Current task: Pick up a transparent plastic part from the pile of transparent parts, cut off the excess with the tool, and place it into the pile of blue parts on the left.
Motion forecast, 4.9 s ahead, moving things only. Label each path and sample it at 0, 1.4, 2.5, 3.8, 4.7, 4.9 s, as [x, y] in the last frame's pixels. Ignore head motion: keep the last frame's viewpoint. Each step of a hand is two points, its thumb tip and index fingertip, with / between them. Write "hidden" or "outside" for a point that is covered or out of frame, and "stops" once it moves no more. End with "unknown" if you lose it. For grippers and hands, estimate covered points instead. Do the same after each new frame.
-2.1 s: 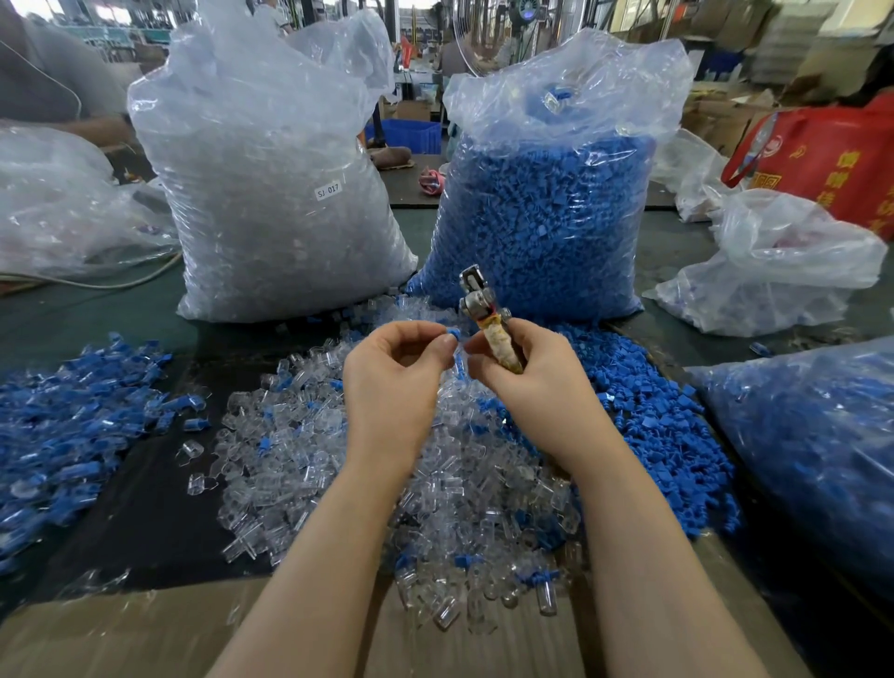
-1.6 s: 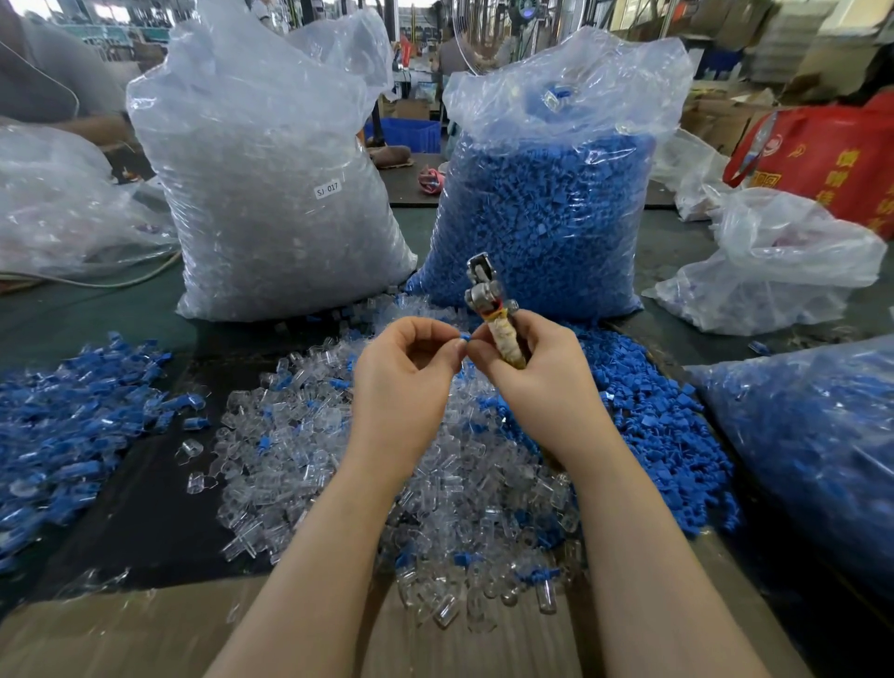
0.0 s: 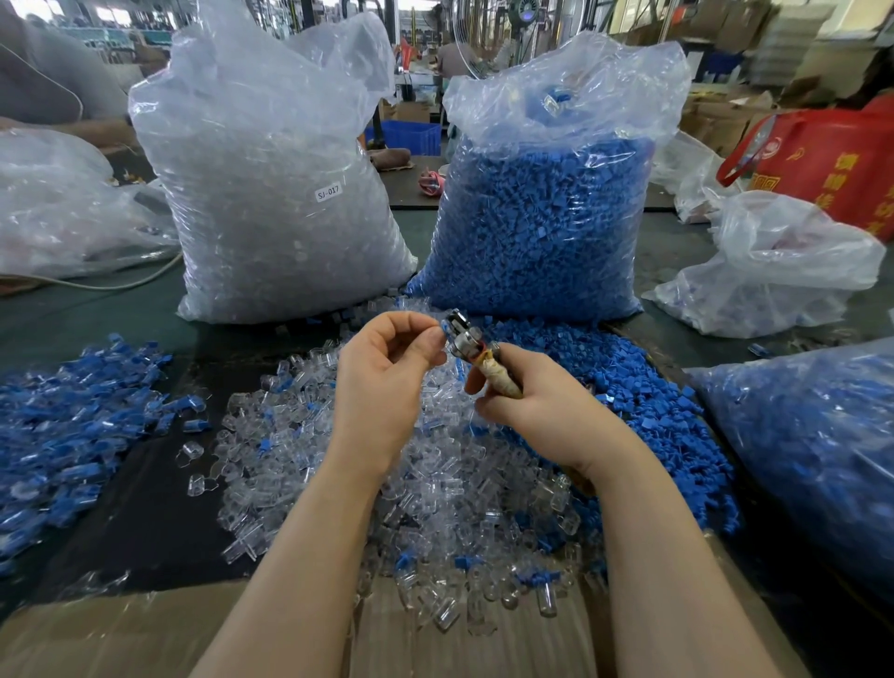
metal cutting pliers with taped red handles: [481, 355] [570, 385] [553, 355] [547, 317] [506, 312] [502, 311]
small clear and blue plastic part: hidden hidden hidden [456, 353] [461, 339] [463, 335]
left hand: [436, 333]/[441, 329] [126, 336]/[169, 333] [456, 406]/[446, 391] [452, 365]/[454, 343] [460, 345]/[455, 341] [465, 346]/[458, 337]
right hand: [475, 400]/[470, 391] [558, 413]/[594, 404] [550, 373]/[559, 381] [511, 334]/[519, 344] [474, 333]/[484, 341] [470, 333]/[479, 340]

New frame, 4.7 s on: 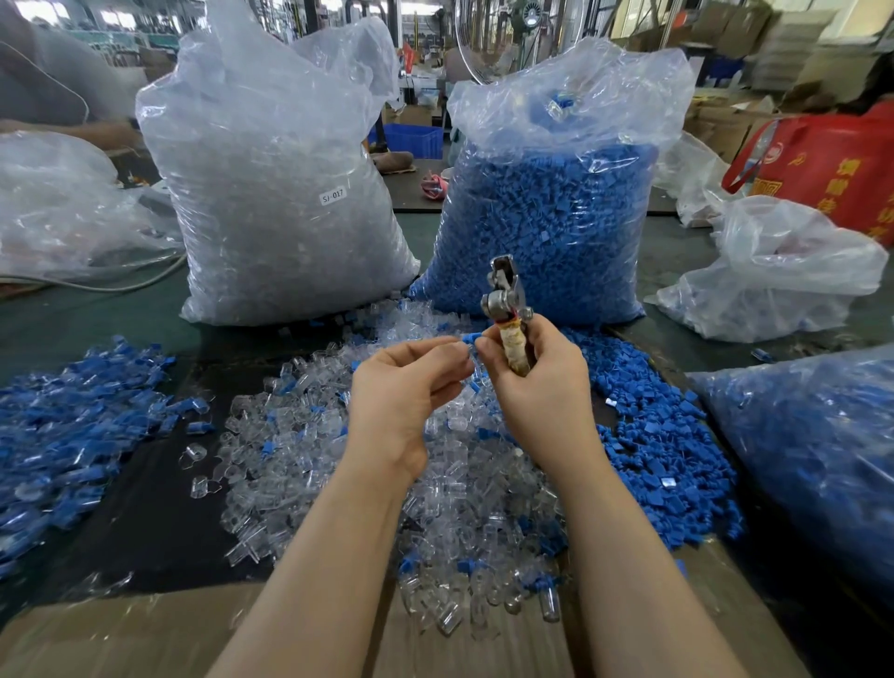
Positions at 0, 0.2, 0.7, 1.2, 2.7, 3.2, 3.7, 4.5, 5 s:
metal cutting pliers with taped red handles: [510, 316] [506, 315] [498, 317] [497, 316] [480, 358] [541, 360] [570, 385] [554, 359] [540, 339]
small clear and blue plastic part: [465, 343] [467, 339] [464, 341] [463, 340] [446, 334] hidden hidden hidden hidden
left hand: [464, 348]/[459, 345] [469, 350]/[462, 341] [468, 349]/[459, 346] [463, 348]/[457, 345] [440, 341]/[437, 334] unknown
right hand: [477, 337]/[487, 345] [474, 337]/[483, 344] [475, 345]/[473, 349] [474, 338]/[476, 353] [482, 392]/[474, 389] [540, 388]/[550, 393] [562, 416]/[591, 405] [547, 384]/[566, 392] [532, 358]/[532, 364]

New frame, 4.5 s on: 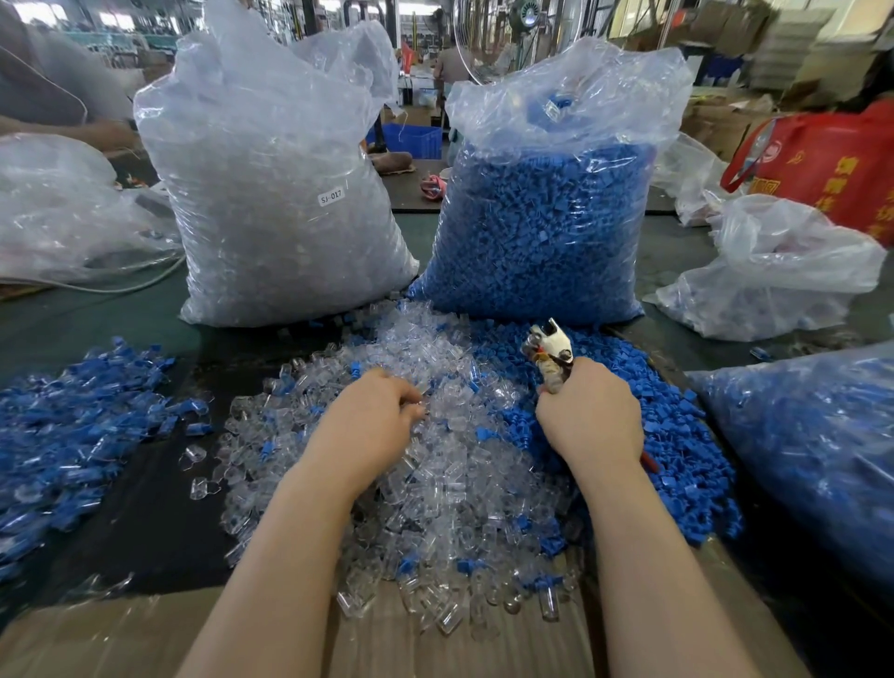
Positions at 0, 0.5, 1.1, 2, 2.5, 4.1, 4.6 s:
metal cutting pliers with taped red handles: [553, 359] [539, 339] [523, 319] [511, 314] [495, 318] [477, 358] [572, 373]
small clear and blue plastic part: hidden [427, 364] [456, 348] [469, 339] [460, 341] [444, 333] hidden
left hand: [420, 399]/[424, 399] [425, 363]/[430, 349] [456, 361]/[451, 343] [464, 347]/[466, 335] [459, 342]/[457, 340] [434, 338]/[436, 332] unknown
right hand: [547, 384]/[565, 392] [531, 358]/[532, 364] [487, 345]/[495, 341] [475, 341]/[490, 335] [469, 344]/[474, 342] [476, 393]/[472, 391] [565, 405]/[586, 403]

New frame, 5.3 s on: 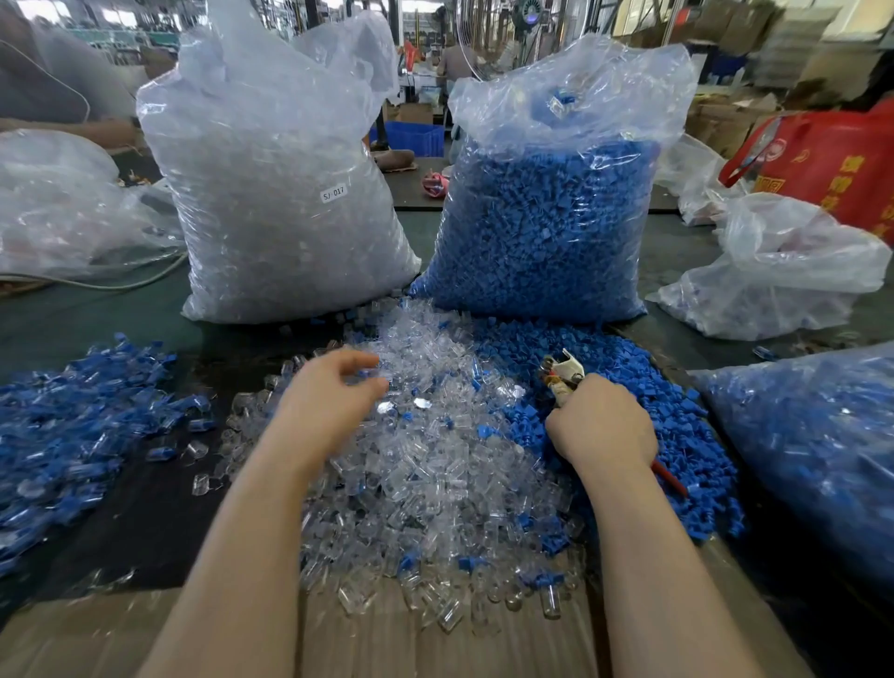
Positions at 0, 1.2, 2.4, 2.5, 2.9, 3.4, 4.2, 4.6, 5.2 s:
metal cutting pliers with taped red handles: [567, 382] [611, 386] [529, 325] [520, 322] [505, 323] [493, 326] [507, 317] [524, 312] [514, 314]
small clear and blue plastic part: hidden [426, 392] [467, 355] [471, 352] [465, 347] [456, 346] [461, 343] [481, 339] [458, 345]
left hand: [384, 377]/[381, 354] [437, 398]/[426, 380] [464, 363]/[467, 348] [471, 356]/[470, 348] [465, 345]/[464, 339] [453, 337]/[456, 333] [454, 330]/[456, 348] [490, 352]/[485, 348] [456, 348]/[456, 343]
right hand: [558, 410]/[580, 410] [605, 422]/[663, 397] [490, 348]/[504, 355] [481, 347]/[496, 354] [472, 348]/[480, 349] [453, 350]/[470, 350] [469, 345]/[471, 339] [487, 338]/[488, 332] [479, 337]/[480, 334]

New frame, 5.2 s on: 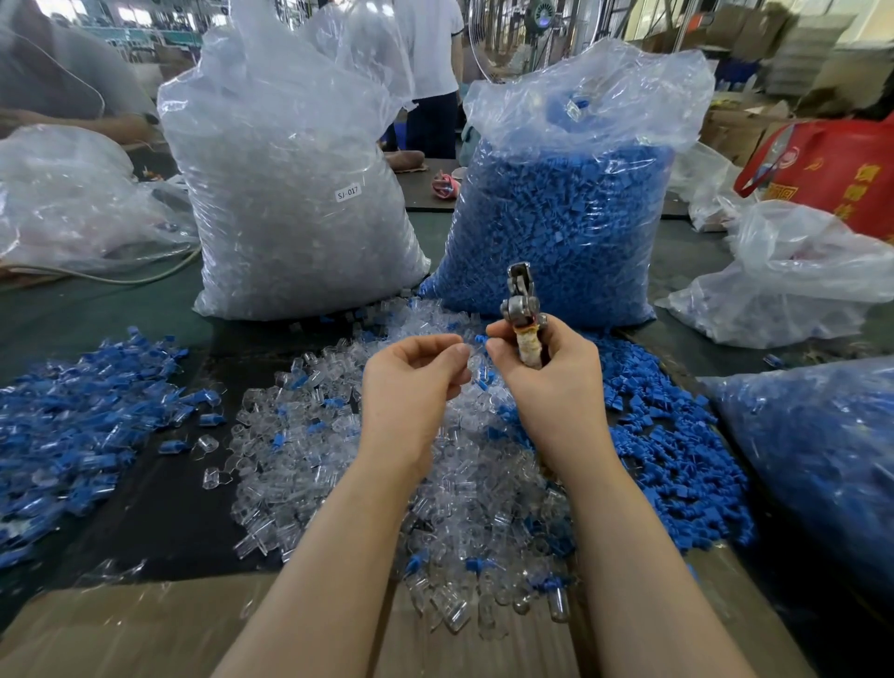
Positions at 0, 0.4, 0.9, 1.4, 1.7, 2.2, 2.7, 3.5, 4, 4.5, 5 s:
metal cutting pliers with taped red handles: [524, 316] [523, 315] [535, 312] [520, 312] [512, 313] [489, 345] [490, 348] [500, 347] [577, 376] [567, 387] [560, 363]
small clear and blue plastic part: [467, 345] [470, 344] [477, 337] [478, 335] [470, 334] [455, 323] [459, 324] hidden hidden hidden hidden
left hand: [464, 349]/[464, 344] [465, 345]/[462, 341] [473, 343]/[474, 332] [474, 341]/[475, 327] [469, 338]/[470, 331] [451, 328]/[450, 323] [454, 327]/[455, 324] [388, 320]/[387, 315] [130, 419]/[135, 389] [377, 371]/[382, 358] [384, 398]/[388, 399]
right hand: [487, 339]/[489, 336] [481, 341]/[492, 338] [486, 340]/[504, 335] [483, 341]/[500, 334] [484, 339]/[490, 335] [471, 372]/[487, 374] [476, 373]/[492, 377] [496, 373]/[507, 381] [567, 410]/[599, 399] [559, 420]/[579, 416] [557, 395]/[573, 395]

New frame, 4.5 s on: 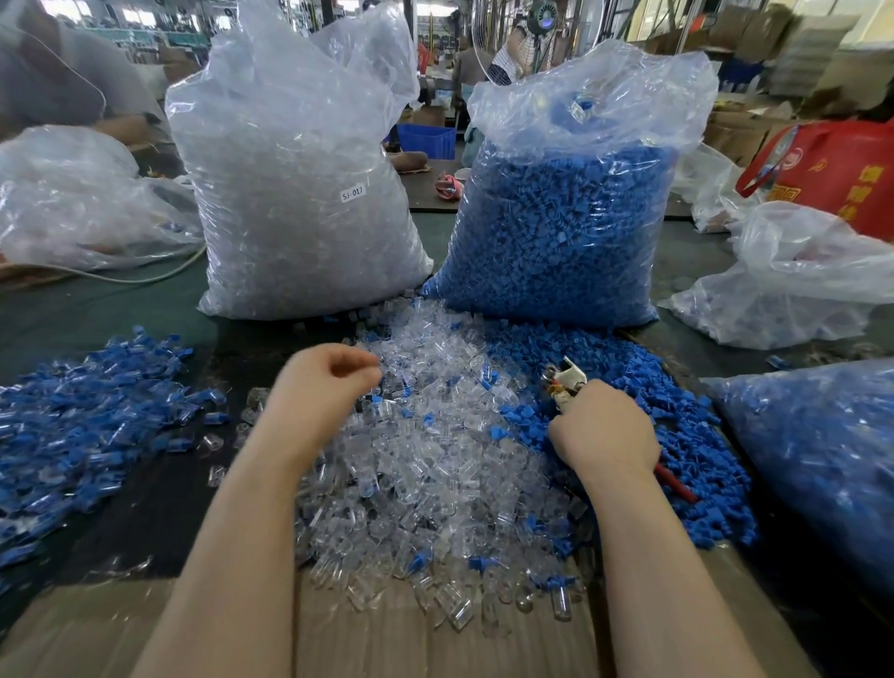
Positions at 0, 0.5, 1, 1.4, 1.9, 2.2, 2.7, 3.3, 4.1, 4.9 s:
metal cutting pliers with taped red handles: [570, 387] [563, 364] [561, 351] [543, 329] [528, 322] [524, 324] [516, 322] [501, 348] [499, 356] [585, 364]
small clear and blue plastic part: hidden hidden [418, 358] [450, 355] [476, 345] [478, 338] [478, 334] [469, 328] [469, 335] hidden
left hand: [381, 371]/[386, 357] [387, 398]/[391, 399] [415, 359]/[417, 360] [447, 360]/[445, 347] [474, 351]/[469, 345] [476, 348]/[473, 338] [481, 339]/[477, 332] [463, 337]/[462, 332] [464, 343]/[465, 337] unknown
right hand: [561, 421]/[582, 416] [560, 395]/[576, 395] [538, 368]/[566, 380] [516, 346]/[520, 349] [487, 339]/[500, 346] [491, 341]/[496, 345] [488, 342]/[490, 347] [486, 370]/[502, 377] [504, 386]/[493, 384] [573, 394]/[608, 386]

